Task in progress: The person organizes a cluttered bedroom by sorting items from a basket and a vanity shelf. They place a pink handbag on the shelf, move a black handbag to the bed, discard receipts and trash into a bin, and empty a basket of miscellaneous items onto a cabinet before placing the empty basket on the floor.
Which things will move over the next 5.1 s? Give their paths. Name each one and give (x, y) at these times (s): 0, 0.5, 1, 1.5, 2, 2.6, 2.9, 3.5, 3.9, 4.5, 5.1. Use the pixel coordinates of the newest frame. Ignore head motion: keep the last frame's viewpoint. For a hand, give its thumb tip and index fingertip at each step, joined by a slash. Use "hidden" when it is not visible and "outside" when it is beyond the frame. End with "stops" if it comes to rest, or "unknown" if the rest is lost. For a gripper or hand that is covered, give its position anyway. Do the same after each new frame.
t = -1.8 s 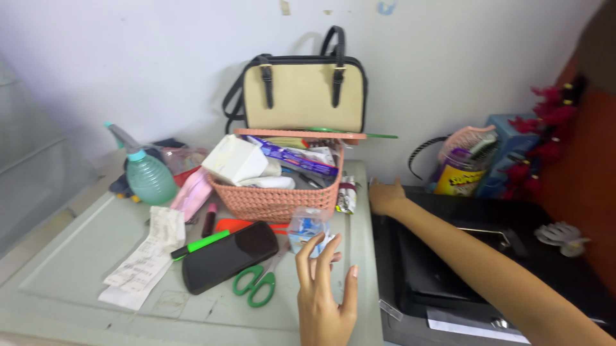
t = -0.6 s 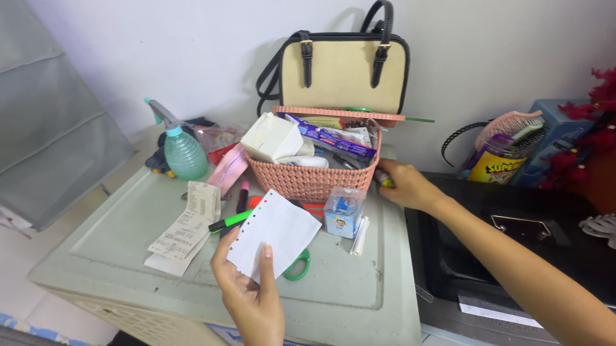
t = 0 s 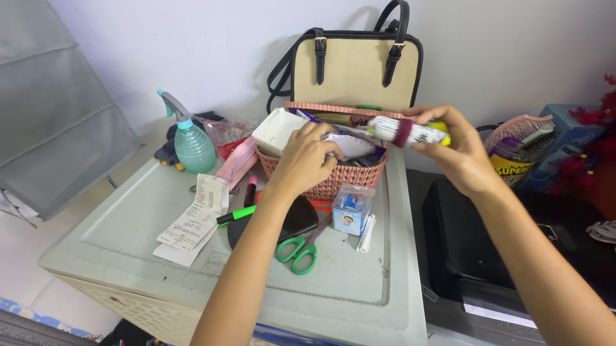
white notepad sheet: (348, 146) (314, 154) stops
rolled packet with maroon band: (408, 132) (344, 153) stops
small white paper roll and cotton swab: (366, 233) (366, 233) (365, 241) (383, 213) (374, 211) (364, 221) (360, 220) (560, 284) outside outside outside
paper receipts: (195, 219) (195, 219) (195, 219) (195, 219) (195, 219) (219, 215) (193, 229) (522, 319) outside outside outside
left hand: (333, 157)/(340, 154) (341, 205)/(322, 178) (353, 220)/(345, 194) (375, 223)/(361, 199) (359, 205)/(356, 184) (231, 202)/(209, 190) (191, 201)/(184, 192) (548, 279)/(538, 300) outside outside outside
right hand: (416, 145)/(419, 120) (391, 187)/(389, 178) (376, 240)/(368, 228) (395, 219)/(390, 219) (387, 218)/(380, 222) (359, 236)/(366, 231) (356, 237)/(359, 241) (568, 295)/(575, 306) outside outside outside

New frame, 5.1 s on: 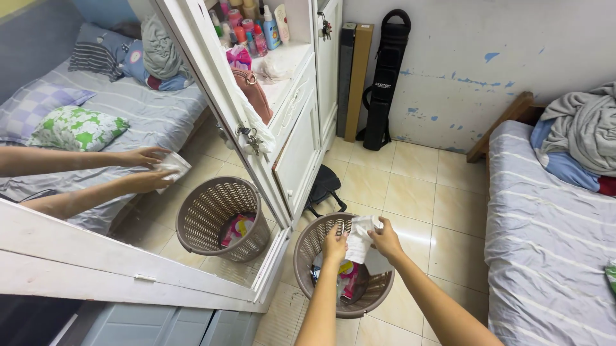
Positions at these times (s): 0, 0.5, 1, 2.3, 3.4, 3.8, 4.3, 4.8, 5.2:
left hand: (346, 232)/(335, 223) (326, 244)/(319, 239) (238, 232)/(230, 214) unknown
right hand: (368, 231)/(377, 220) (357, 227)/(364, 218) (240, 202)/(249, 193) unknown

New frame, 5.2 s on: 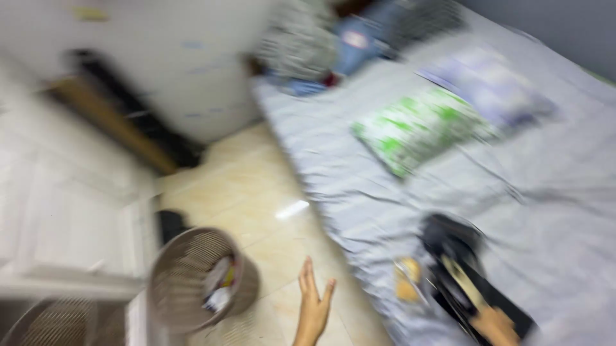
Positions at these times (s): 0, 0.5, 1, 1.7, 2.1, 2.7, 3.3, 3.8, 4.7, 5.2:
left hand: (334, 279)/(307, 257) outside unknown
right hand: (467, 318)/(477, 314) (196, 229)/(193, 200) unknown

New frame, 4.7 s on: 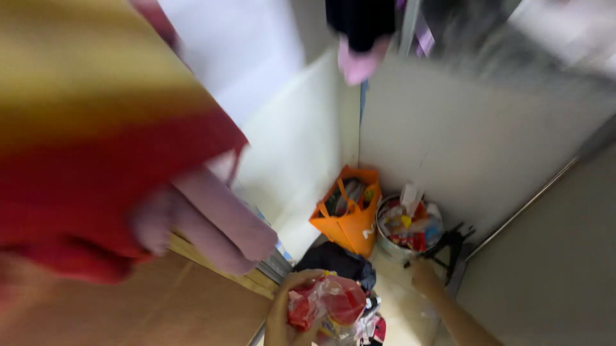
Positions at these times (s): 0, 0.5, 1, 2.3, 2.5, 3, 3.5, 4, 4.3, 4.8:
red and clear cracker wrapper: (327, 303) (385, 235) (373, 271) hidden hidden hidden outside hidden hidden hidden
blue rabbit-print trash can: (408, 231) (430, 208) (405, 235) hidden hidden hidden hidden outside outside hidden
heap of wrappers and tissues: (410, 221) (435, 202) (413, 229) hidden hidden hidden hidden hidden hidden hidden
left hand: (325, 305)/(317, 272) (378, 236)/(372, 216) (369, 266)/(366, 250) unknown
right hand: (415, 267)/(408, 254) (424, 241)/(422, 235) (415, 288)/(411, 278) unknown

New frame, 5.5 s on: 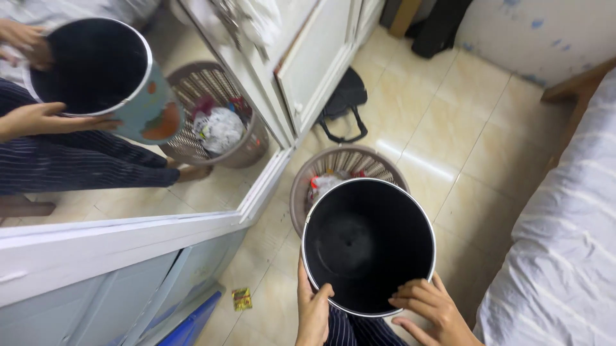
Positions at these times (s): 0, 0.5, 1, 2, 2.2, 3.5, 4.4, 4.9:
blue rabbit-print trash can: (368, 246) (312, 292) outside outside outside outside stops
left hand: (331, 287)/(307, 245) outside/(255, 303) outside outside outside outside unknown
right hand: (395, 310)/(393, 295) (345, 242)/(345, 210) outside outside outside outside unknown

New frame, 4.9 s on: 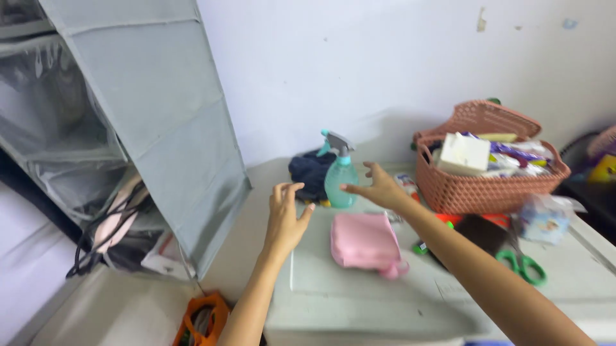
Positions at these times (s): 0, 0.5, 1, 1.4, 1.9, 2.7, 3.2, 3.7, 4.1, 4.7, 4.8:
dark navy gloves with yellow tips: (309, 175) (303, 179) outside hidden hidden hidden hidden hidden hidden hidden hidden
teal spray bottle: (341, 179) (343, 175) (346, 166) stops
silver wristwatch: (395, 217) (395, 217) (395, 217) (395, 217) (386, 205) (487, 101) (416, 205) (373, 216) (391, 234) stops
blue and clear cotton swab pack: (546, 218) (546, 218) (546, 218) (546, 218) (546, 218) (546, 218) (542, 225) (444, 219) (375, 238) (377, 225) (379, 219)
white glue bottle with orange cap: (406, 184) (406, 184) (406, 184) (406, 184) (406, 184) (406, 184) (406, 184) (406, 184) (406, 184) (391, 202) (389, 205)
left hand: (314, 206)/(301, 182) (302, 195)/(291, 182) outside (262, 259)/(255, 249) (392, 206)/(385, 207) (468, 101)/(461, 115) (395, 218)/(384, 218) (347, 240)/(345, 225) (361, 269)/(354, 252) (392, 221)/(370, 200) (392, 224)/(377, 187)
right hand: (343, 190)/(367, 162) (337, 192)/(355, 165) (354, 193)/(366, 176) (385, 235)/(367, 216) (391, 216)/(388, 198) (557, 148)/(546, 142) (555, 239)/(544, 195) (454, 230)/(444, 189) (385, 218)/(386, 203) (397, 213)/(389, 203) (402, 222)/(391, 212)

